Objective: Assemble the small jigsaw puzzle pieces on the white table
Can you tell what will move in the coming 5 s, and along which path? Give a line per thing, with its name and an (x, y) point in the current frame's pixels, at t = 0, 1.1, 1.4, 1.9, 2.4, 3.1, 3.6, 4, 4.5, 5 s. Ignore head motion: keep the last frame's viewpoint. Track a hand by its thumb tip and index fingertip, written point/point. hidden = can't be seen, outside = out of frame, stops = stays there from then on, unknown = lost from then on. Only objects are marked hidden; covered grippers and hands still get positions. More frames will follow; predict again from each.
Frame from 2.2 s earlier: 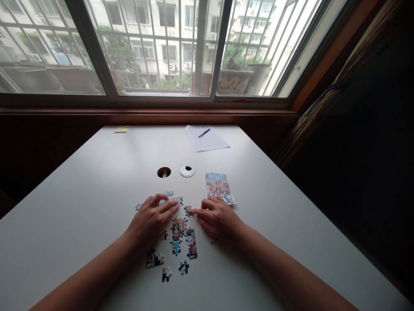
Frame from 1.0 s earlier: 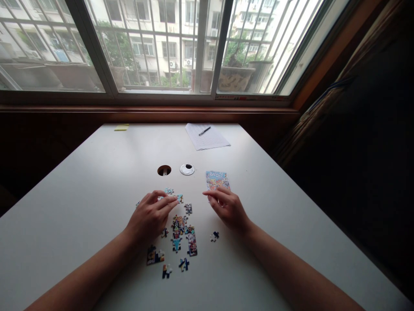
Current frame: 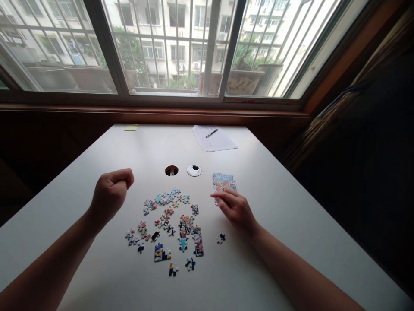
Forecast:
left hand: (124, 188)/(123, 190) (127, 181)/(135, 177) (130, 183)/(139, 177) (132, 183)/(139, 173) (134, 183)/(139, 173) (136, 222)/(142, 217) (142, 228)/(147, 226) (143, 225)/(146, 228) (143, 224)/(146, 226) (140, 222)/(139, 222)

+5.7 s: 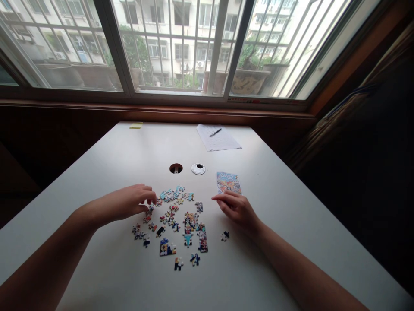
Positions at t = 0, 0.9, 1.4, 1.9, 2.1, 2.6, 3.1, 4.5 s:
small multicolored jigsaw piece: (153, 227) (153, 227) (155, 225) (156, 225) (157, 224) (159, 220) (160, 219) (186, 218)
left hand: (149, 209)/(156, 209) (151, 223)/(155, 227) (148, 224)/(153, 224) (152, 221)/(155, 225) (152, 220)/(156, 223) (155, 217)/(157, 220) (154, 217)/(157, 218) (184, 218)/(179, 217)
right hand: (220, 201)/(213, 200) (220, 201)/(213, 200) (220, 203)/(212, 202) (216, 210)/(208, 209) (215, 211)/(208, 210) (215, 212)/(208, 211) (215, 212)/(207, 211) (213, 214)/(205, 213)

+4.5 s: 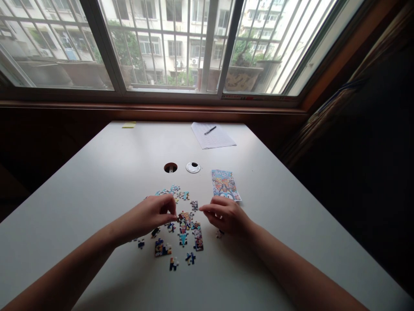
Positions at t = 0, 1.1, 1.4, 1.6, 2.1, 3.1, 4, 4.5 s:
small multicolored jigsaw piece: (179, 218) (193, 218) (193, 218) (194, 218) (195, 219) stops
left hand: (178, 218)/(173, 217) (186, 224)/(192, 223) (186, 227)/(194, 223) stops
right hand: (207, 212)/(200, 211) (201, 221)/(200, 218) (200, 222)/(199, 219) (201, 223)/(199, 219) (202, 219)/(199, 220) stops

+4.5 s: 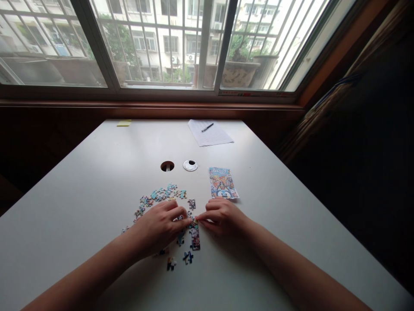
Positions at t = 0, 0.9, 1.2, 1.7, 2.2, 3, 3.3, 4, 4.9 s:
left hand: (184, 227)/(194, 223) (184, 228)/(195, 223) (184, 227)/(194, 223) (183, 226)/(192, 222) (183, 226)/(192, 222) (151, 182)/(155, 179) (120, 170)/(127, 164) (115, 176)/(122, 172) (117, 178)/(124, 173)
right hand: (201, 220)/(197, 222) (201, 220)/(198, 222) (202, 220)/(198, 222) (201, 220)/(198, 222) (201, 220)/(198, 222) (207, 205)/(206, 208) (207, 205)/(213, 212) (206, 205)/(207, 211) (198, 210)/(194, 199)

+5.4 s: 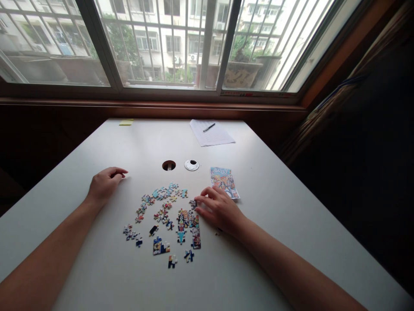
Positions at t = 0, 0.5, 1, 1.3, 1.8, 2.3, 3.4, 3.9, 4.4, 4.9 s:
left hand: (121, 176)/(126, 172) (121, 176)/(127, 173) (122, 176)/(127, 173) (123, 176)/(128, 173) (122, 176)/(128, 173) (121, 175)/(128, 173) (178, 227)/(194, 219) stops
right hand: (197, 208)/(195, 201) (199, 209)/(198, 203) (199, 211)/(198, 204) (198, 212)/(198, 206) (198, 215)/(197, 207) (203, 212)/(198, 210) (208, 211)/(208, 216) (206, 219)/(217, 226) stops

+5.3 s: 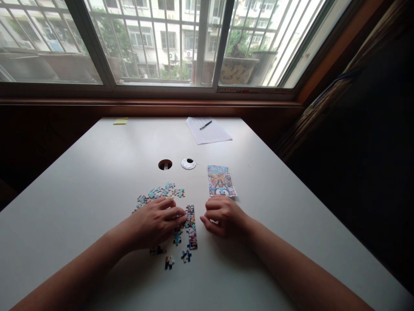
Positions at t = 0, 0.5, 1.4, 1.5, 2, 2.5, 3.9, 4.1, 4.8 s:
left hand: (176, 227)/(190, 219) (176, 226)/(190, 219) (176, 227)/(190, 219) (176, 226)/(190, 220) (163, 201)/(174, 197) (148, 191)/(161, 189) (149, 190)/(161, 191) (149, 189)/(161, 191) (145, 187)/(157, 190)

